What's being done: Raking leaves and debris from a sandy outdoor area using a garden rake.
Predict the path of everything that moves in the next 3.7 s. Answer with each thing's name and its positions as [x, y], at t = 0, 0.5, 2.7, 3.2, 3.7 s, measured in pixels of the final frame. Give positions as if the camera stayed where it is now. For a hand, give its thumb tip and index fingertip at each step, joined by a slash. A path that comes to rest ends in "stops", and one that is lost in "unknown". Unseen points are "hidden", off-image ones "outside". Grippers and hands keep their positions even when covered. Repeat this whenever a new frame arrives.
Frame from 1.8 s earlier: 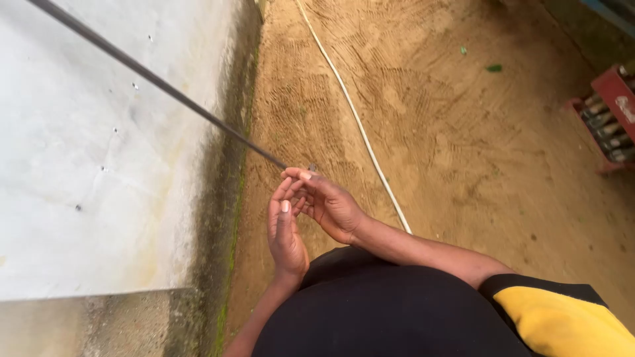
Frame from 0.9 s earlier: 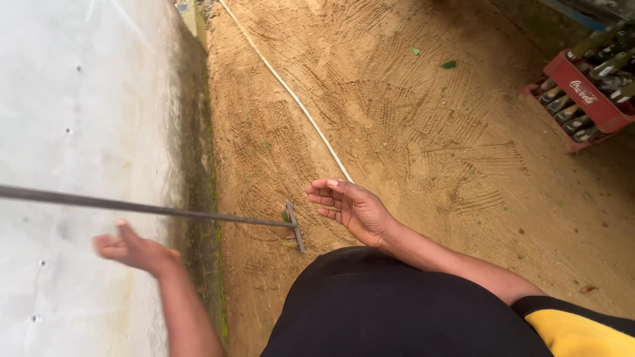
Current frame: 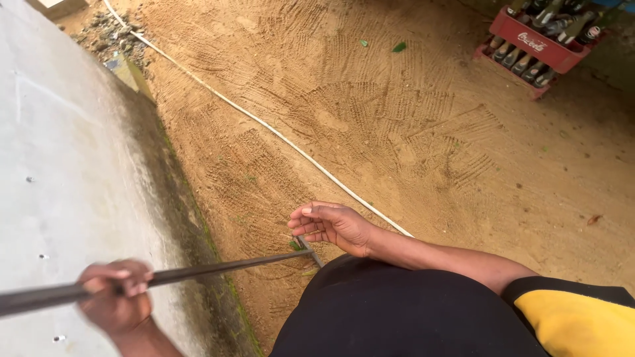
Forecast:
long-handled metal rake: [174, 275] [239, 181] [359, 120] [363, 74] [388, 7]
left hand: [94, 282]/[118, 280] [132, 179]/[205, 172] unknown
right hand: [310, 210]/[294, 216] [331, 204]/[319, 204] [364, 117]/[369, 116] [358, 58]/[373, 57] [376, 26]/[388, 24]

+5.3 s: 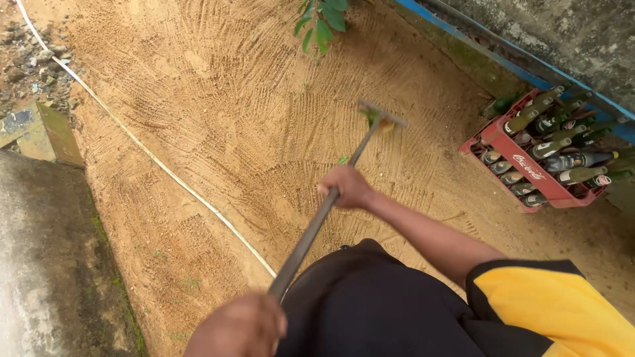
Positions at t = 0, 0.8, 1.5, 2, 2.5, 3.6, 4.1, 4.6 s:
long-handled metal rake: [325, 206] [333, 228] outside outside outside outside outside outside
dark green leaf: [372, 118] [371, 143] [388, 317] outside outside outside outside hidden
small light green leaf: [343, 160] [343, 160] [371, 280] [381, 355] hidden hidden hidden hidden
right hand: [322, 184]/[336, 194] [337, 197]/[343, 197] outside outside outside outside outside outside

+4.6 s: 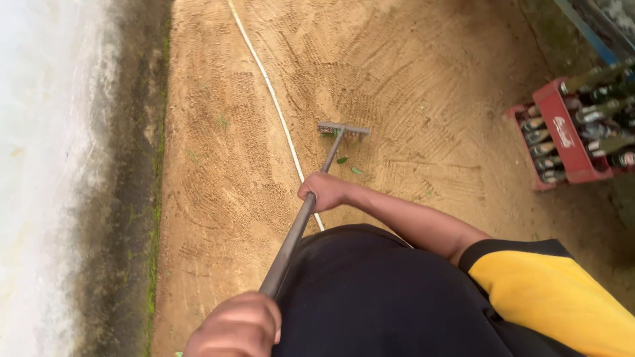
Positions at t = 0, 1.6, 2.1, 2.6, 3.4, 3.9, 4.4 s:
long-handled metal rake: [306, 210] [312, 323] outside outside outside outside outside
dark green leaf: hidden hidden hidden [407, 334] outside hidden hidden
right hand: [304, 210]/[319, 201] [315, 323]/[323, 311] outside outside outside outside outside

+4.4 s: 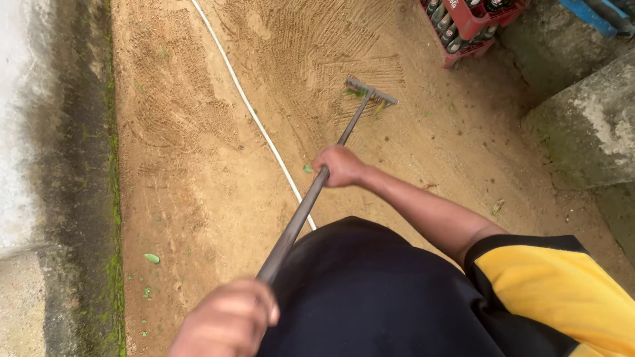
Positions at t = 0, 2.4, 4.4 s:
long-handled metal rake: [316, 188] [314, 162] [400, 214]
left hand: [242, 342]/[245, 356] [330, 278]/[318, 295] outside
right hand: [324, 169]/[332, 174] [312, 168]/[318, 164] [382, 191]/[392, 196]

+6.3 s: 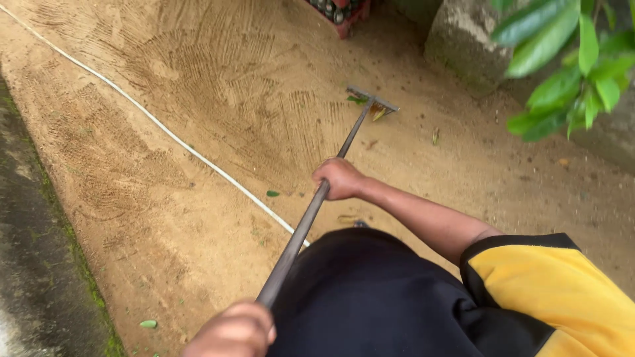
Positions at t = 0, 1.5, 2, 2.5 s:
long-handled metal rake: [317, 200] [322, 233] [318, 245] [300, 219]
dark green leaf: [355, 99] [362, 154] [359, 147] [346, 171]
right hand: [327, 185]/[331, 188] [324, 239]/[333, 231] [319, 246]/[326, 238] [304, 209]/[311, 204]

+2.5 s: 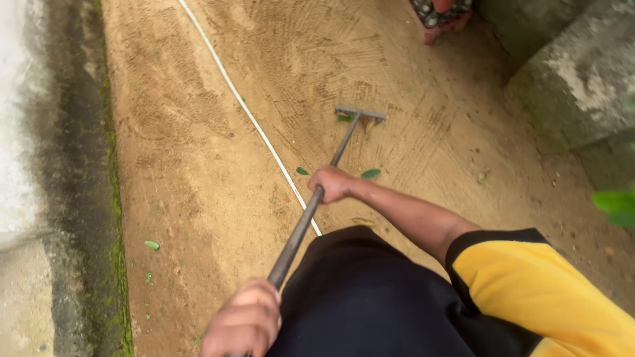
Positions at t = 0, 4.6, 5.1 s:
long-handled metal rake: [314, 203] [305, 267] [318, 264]
dark green leaf: [370, 174] [358, 186] [361, 175]
right hand: [318, 197]/[327, 195] [310, 267]/[318, 262] [325, 261]/[330, 256]

